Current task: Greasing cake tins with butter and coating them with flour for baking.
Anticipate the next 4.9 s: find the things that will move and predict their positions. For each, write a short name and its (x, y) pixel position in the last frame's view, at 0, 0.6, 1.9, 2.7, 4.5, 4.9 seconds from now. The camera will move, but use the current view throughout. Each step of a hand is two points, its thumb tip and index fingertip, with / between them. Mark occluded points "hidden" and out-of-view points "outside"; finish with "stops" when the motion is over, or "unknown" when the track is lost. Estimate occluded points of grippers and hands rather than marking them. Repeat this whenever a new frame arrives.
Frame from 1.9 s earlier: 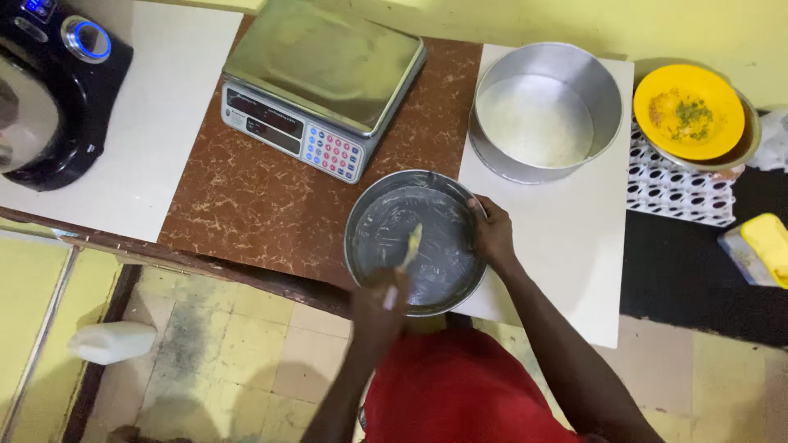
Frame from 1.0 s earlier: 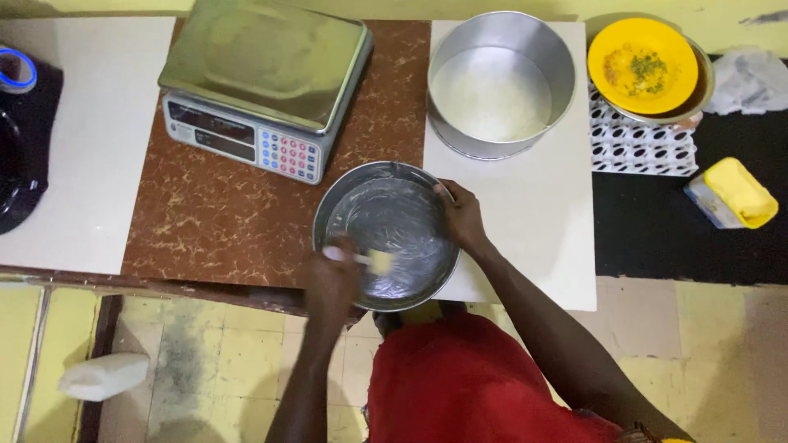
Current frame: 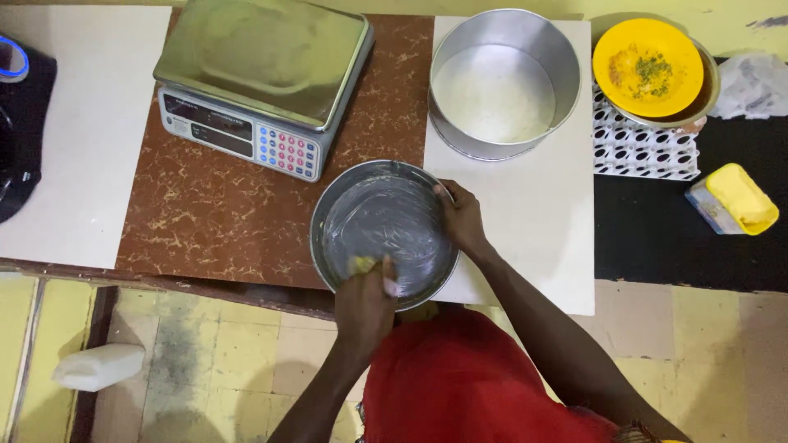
lilac plastic pastry brush: (376, 276) (400, 233) (353, 257) (422, 263) (387, 255) (356, 233)
left hand: (393, 262)/(391, 292) (395, 215)/(404, 243) (358, 253)/(349, 251) (412, 255)/(423, 252) (381, 253)/(383, 256) (365, 226)/(365, 241)

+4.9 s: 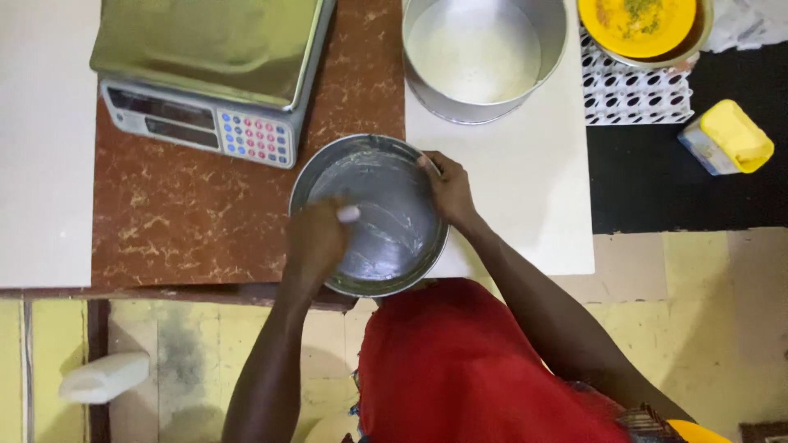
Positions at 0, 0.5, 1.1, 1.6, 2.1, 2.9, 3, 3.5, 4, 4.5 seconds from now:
dark grey round cake tin: (369, 215) (371, 214) (348, 242) (219, 230) (208, 211) stops
lilac plastic pastry brush: (341, 218) (343, 185) (227, 369) (171, 414) (211, 344) (407, 231) (417, 224) (438, 227) (454, 229) (597, 158)
yellow butter tub: (728, 139) (728, 139) (728, 139) (728, 139) (728, 139) (728, 139) (728, 139) (728, 139) (703, 153) (670, 125)
left hand: (350, 210)/(352, 225) (333, 178)/(351, 188) (195, 381)/(235, 391) (138, 431)/(187, 432) (176, 355)/(216, 371) (370, 235)/(397, 263) (383, 231)/(407, 255) unknown
right hand: (420, 151)/(411, 151) (422, 152)/(412, 150) (390, 185)/(380, 175) (278, 202)/(261, 177) (364, 194)/(364, 179) (540, 109)/(556, 92) (560, 117)/(571, 103) (689, 171)/(781, 184) (687, 158)/(730, 166) (652, 161)/(711, 118)

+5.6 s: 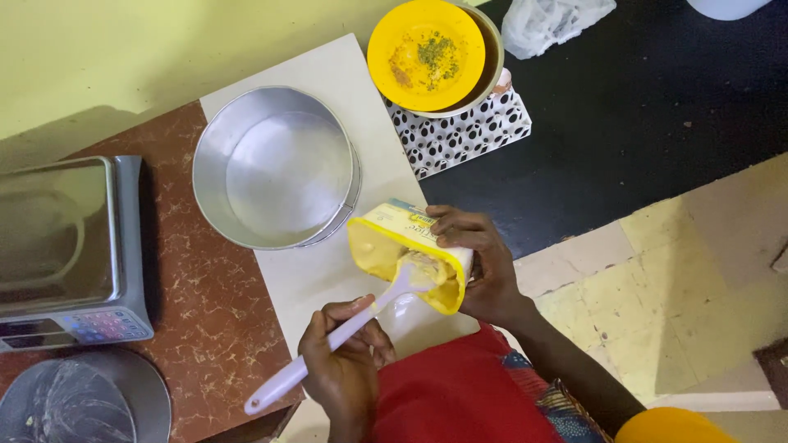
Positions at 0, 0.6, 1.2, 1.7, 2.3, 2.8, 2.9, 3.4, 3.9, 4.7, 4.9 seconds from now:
silver round cake tin: (276, 169) (276, 169) (276, 169) (276, 169) (276, 169) (276, 169) (275, 168) (261, 262) (260, 280) (259, 275) (270, 291)
lilac plastic pastry brush: (342, 333) (358, 323) (312, 334) (283, 368) (280, 368) (291, 377) (287, 388) (251, 398) (256, 347) (214, 364) (214, 371)
yellow butter tub: (410, 256) (410, 263) (432, 246) (568, 188) (560, 187) stops
left hand: (316, 315)/(368, 304) (320, 304)/(353, 314) (265, 326)/(313, 325) (245, 370)/(281, 362) (240, 362)/(265, 375) (247, 393)/(287, 366) (243, 404)/(284, 379) (218, 427)/(249, 377) (270, 350)/(264, 326) (214, 380)/(208, 357) (205, 389)/(221, 356)
right hand: (415, 283)/(443, 239) (423, 285)/(448, 240) (438, 278)/(475, 223) (545, 197)/(602, 193) (518, 217)/(610, 219) (355, 153)/(389, 115) (325, 154)/(337, 129) (321, 274)/(340, 225) (279, 223)/(304, 182) (302, 212)/(298, 196) (317, 228)/(313, 213)

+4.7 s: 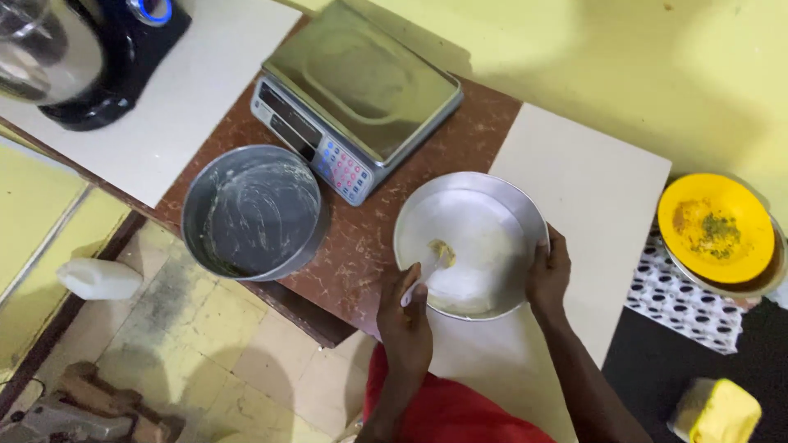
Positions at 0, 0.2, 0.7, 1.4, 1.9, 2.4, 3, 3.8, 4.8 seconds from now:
silver round cake tin: (472, 246) (465, 263) (458, 266) stops
lilac plastic pastry brush: (424, 276) (425, 281) (418, 254) (417, 306) (466, 257) (403, 245) (398, 231) (393, 221) (457, 242)
left hand: (420, 286)/(418, 266) (419, 287)/(429, 275) (336, 251)/(366, 281) (397, 262)/(403, 282) (431, 242)/(445, 274) (387, 224)/(401, 259) (374, 199)/(388, 227) (400, 206)/(407, 227) (449, 233)/(460, 260)
right hand: (544, 239)/(542, 225) (539, 259)/(537, 245) (533, 258)/(528, 241) (529, 251)/(524, 237) stops

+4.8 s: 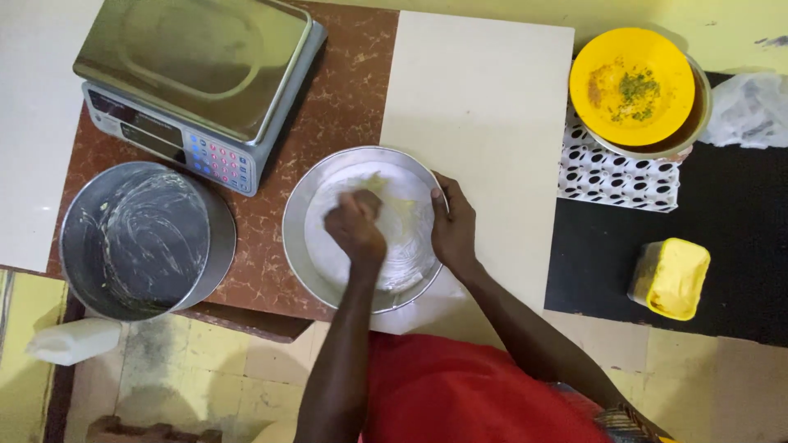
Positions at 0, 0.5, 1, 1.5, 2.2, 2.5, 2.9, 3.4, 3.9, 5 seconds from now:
silver round cake tin: (364, 229) (367, 230) (365, 232) (363, 232) (390, 272) (384, 270) (382, 268) (382, 271) (381, 269) (384, 254)
lilac plastic pastry brush: (361, 201) (400, 259) (410, 252) (380, 219) (372, 254) (354, 245) (357, 234) (367, 230) (360, 240) (344, 272)
left hand: (346, 195)/(373, 217) (391, 286)/(380, 263) (418, 261)/(415, 237) (367, 212)/(386, 210) (360, 253)/(378, 247) (345, 239)/(361, 230) (354, 224)/(371, 227) (365, 218)/(375, 233) (372, 239)/(367, 231) (296, 287)/(314, 279)
right hand: (437, 188)/(428, 174) (437, 190)/(429, 176) (437, 190)/(428, 176) (434, 189)/(425, 173) (452, 191)/(455, 160) (449, 232)/(442, 208) (450, 228)/(439, 210) (450, 227)/(439, 209) (449, 226)/(439, 208) (455, 228)/(453, 207)

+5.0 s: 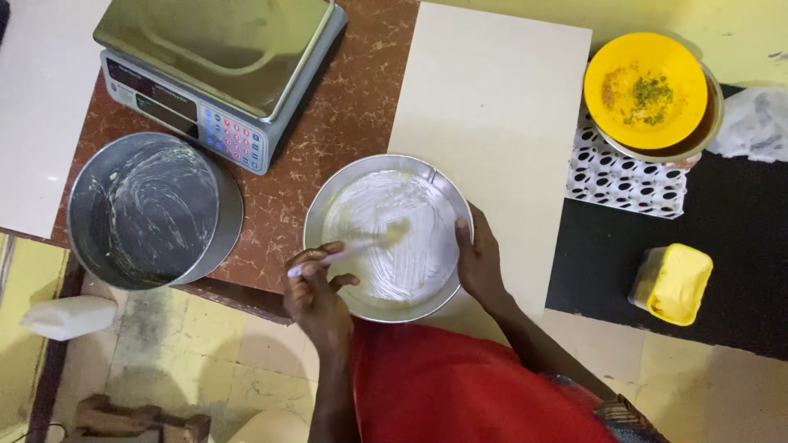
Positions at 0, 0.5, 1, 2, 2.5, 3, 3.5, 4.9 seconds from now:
lilac plastic pastry brush: (348, 251) (358, 247) (370, 235) (397, 210) (367, 190) (330, 276) (379, 225) (370, 274)
left hand: (300, 263)/(318, 257) (346, 229)/(372, 275) (375, 194)/(385, 232) (379, 178)/(381, 209) (355, 183)/(341, 191) (332, 246)/(333, 271) (389, 195)/(390, 237) (356, 239)/(349, 248)
right hand: (461, 213)/(459, 195) (458, 208)/(450, 194) (456, 209)/(445, 195) (457, 210)/(449, 192) (456, 206)/(448, 187) (437, 161)/(436, 134) (455, 203)/(449, 180) (443, 195)/(433, 177)

